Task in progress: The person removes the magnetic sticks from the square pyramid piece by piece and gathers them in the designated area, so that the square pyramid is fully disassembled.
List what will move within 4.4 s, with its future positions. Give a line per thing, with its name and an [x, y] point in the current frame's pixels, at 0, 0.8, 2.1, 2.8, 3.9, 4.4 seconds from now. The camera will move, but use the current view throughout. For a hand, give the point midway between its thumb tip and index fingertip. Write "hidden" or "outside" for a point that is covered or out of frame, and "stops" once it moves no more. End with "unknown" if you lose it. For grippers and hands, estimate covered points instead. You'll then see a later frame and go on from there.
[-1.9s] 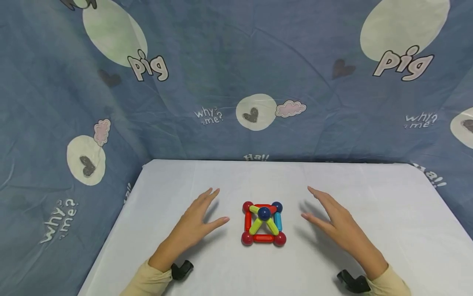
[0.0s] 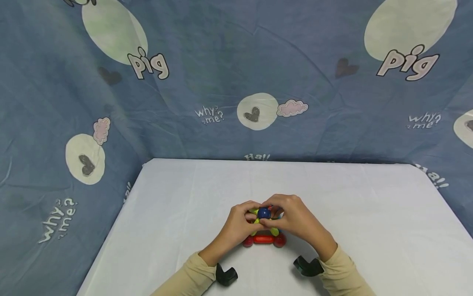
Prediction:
dark blue magnetic ball: [264, 214] [263, 213] [301, 195] [306, 195] [306, 207] [306, 207]
right hand: [253, 214] [252, 213] [292, 194] [297, 193] [268, 215] [265, 220]

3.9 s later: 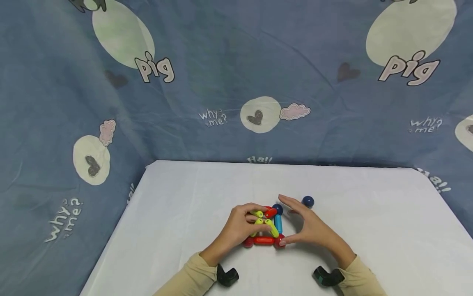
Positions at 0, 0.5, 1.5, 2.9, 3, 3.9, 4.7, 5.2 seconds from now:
yellow magnetic stick: [256, 227] [256, 227] [256, 227] [216, 209] [214, 210] [204, 210] stops
left hand: [263, 217] [260, 215] [251, 229] [209, 210] [206, 210] [197, 208] [195, 209] [199, 206]

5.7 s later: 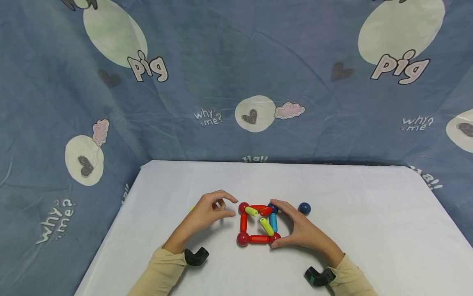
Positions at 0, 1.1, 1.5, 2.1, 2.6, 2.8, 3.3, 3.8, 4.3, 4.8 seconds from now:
yellow magnetic stick: [251, 211] [251, 211] [251, 211] [246, 211] [224, 215] [215, 216] [206, 221] stops
left hand: [230, 208] [246, 213] [246, 213] [241, 212] [220, 216] [211, 218] [201, 221] [198, 222] [198, 222] [204, 219]

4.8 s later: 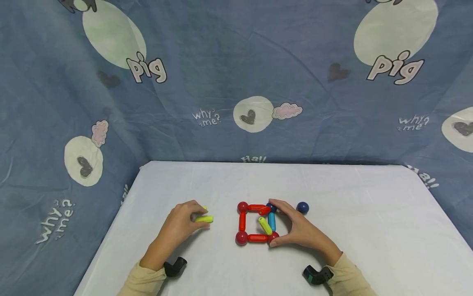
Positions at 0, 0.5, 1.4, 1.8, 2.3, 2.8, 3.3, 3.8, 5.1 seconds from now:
yellow magnetic stick: [265, 226] [265, 226] [265, 228] [264, 227] [265, 223] [265, 215] [240, 213] [204, 221] [188, 229]
left hand: [203, 218] [241, 218] [260, 229] [260, 230] [261, 224] [261, 215] [236, 215] [201, 222] [187, 230]

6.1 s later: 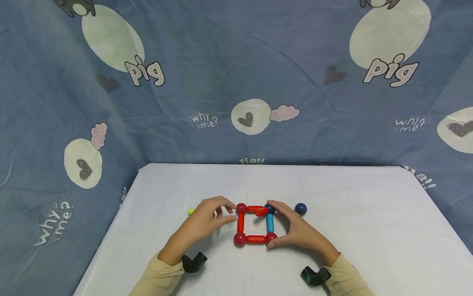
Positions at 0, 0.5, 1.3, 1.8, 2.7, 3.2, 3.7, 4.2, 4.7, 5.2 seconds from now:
red magnetic stick: [262, 212] [262, 212] [260, 211] [262, 212] [232, 225] [204, 240] [200, 243] [198, 242] stops
left hand: [230, 214] [251, 210] [256, 212] [255, 213] [225, 226] [198, 241] [191, 245] [190, 245] [194, 246] [199, 240]

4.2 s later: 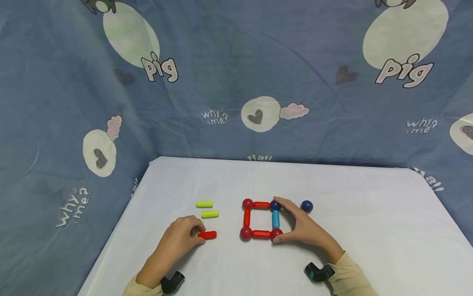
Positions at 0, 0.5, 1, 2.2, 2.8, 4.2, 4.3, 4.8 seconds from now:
red magnetic stick: [262, 206] [262, 206] [262, 206] [264, 224] [264, 225] [262, 214] [264, 217] [264, 222]
red and blue magnetic stick-and-ball frame: [262, 220] [262, 220] [262, 220] [264, 242] [264, 243] [277, 247] [280, 249] [282, 251]
left hand: [199, 237] [202, 238] [208, 233] [257, 226] [257, 225] [258, 216] [259, 219] [259, 224]

